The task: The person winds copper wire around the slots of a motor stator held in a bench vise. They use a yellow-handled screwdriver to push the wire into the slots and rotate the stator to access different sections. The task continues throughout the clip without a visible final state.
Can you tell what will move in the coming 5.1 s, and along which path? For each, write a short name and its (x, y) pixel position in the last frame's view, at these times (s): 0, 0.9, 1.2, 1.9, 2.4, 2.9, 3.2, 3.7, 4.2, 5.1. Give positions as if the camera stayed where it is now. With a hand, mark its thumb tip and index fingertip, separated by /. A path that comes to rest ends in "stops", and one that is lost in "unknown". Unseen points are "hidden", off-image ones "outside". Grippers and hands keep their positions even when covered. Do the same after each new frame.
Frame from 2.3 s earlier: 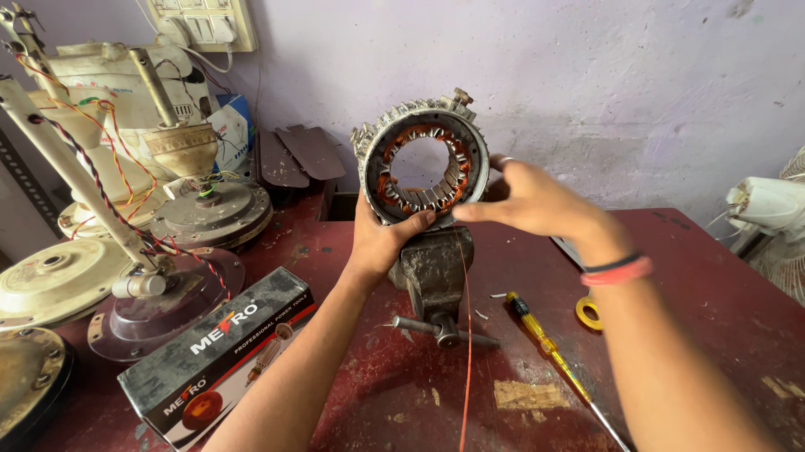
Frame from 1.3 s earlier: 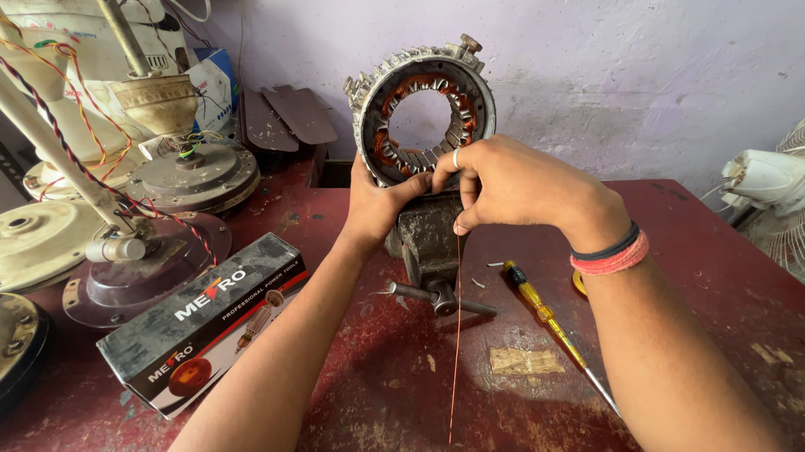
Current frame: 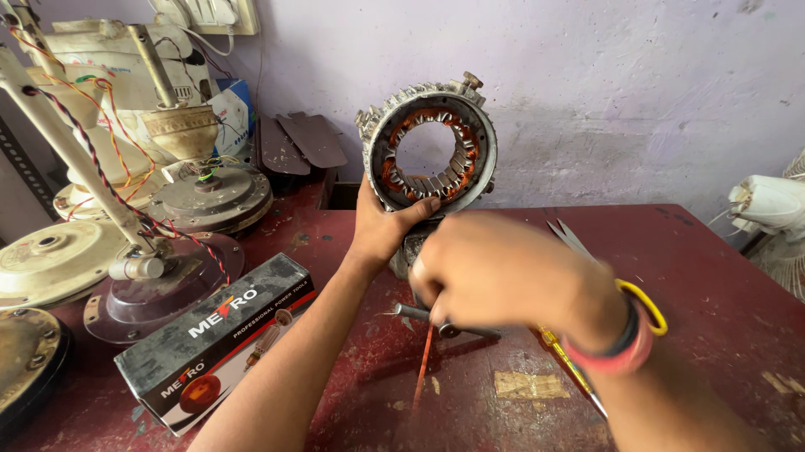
copper wire strand: (428, 345) (444, 333) (382, 412) (439, 328) stops
yellow-handled screwdriver: (567, 362) (567, 362) (567, 362) (559, 352) (603, 147) (521, 144) (521, 144) (499, 223) (497, 235) (516, 248)
right hand: (449, 319)/(442, 308) (467, 240)/(443, 221) (403, 378)/(392, 370) (529, 317)/(546, 309) (624, 133)/(625, 106) (546, 131)/(573, 96) (542, 138)/(568, 103) (495, 231)/(508, 231) (489, 230)/(495, 231) (516, 232)/(512, 244)

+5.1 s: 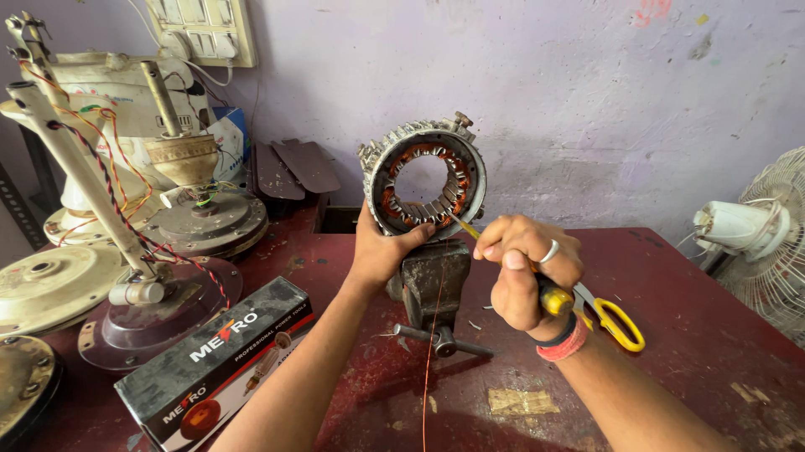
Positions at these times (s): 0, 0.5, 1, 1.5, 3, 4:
copper wire strand: (431, 342) (431, 342) (431, 342) (431, 342) (397, 360) (452, 311)
yellow-handled screwdriver: (509, 262) (532, 259) (540, 270) (535, 315) hidden hidden
right hand: (510, 248)/(505, 259) (526, 230)/(513, 250) (511, 237)/(520, 239) (492, 264)/(498, 250) (414, 316)/(412, 311) (445, 207)/(455, 207)

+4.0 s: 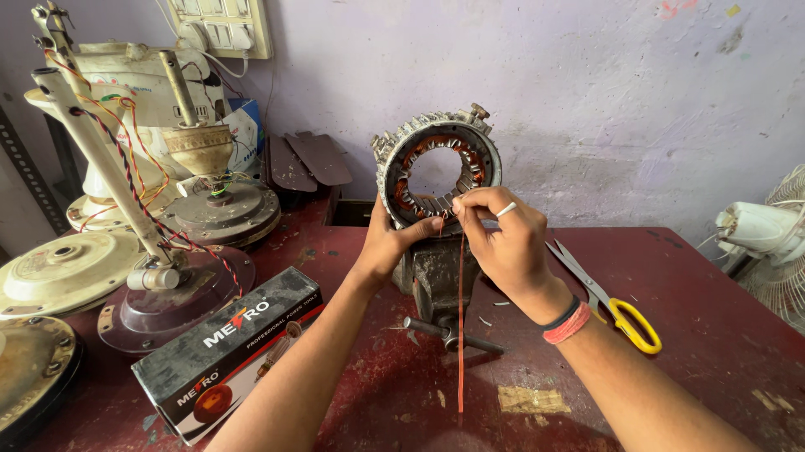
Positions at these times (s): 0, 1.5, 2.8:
copper wire strand: (462, 308) (463, 329) (478, 335)
right hand: (458, 202)/(468, 203) (468, 229)/(460, 230) (451, 206)/(452, 192)

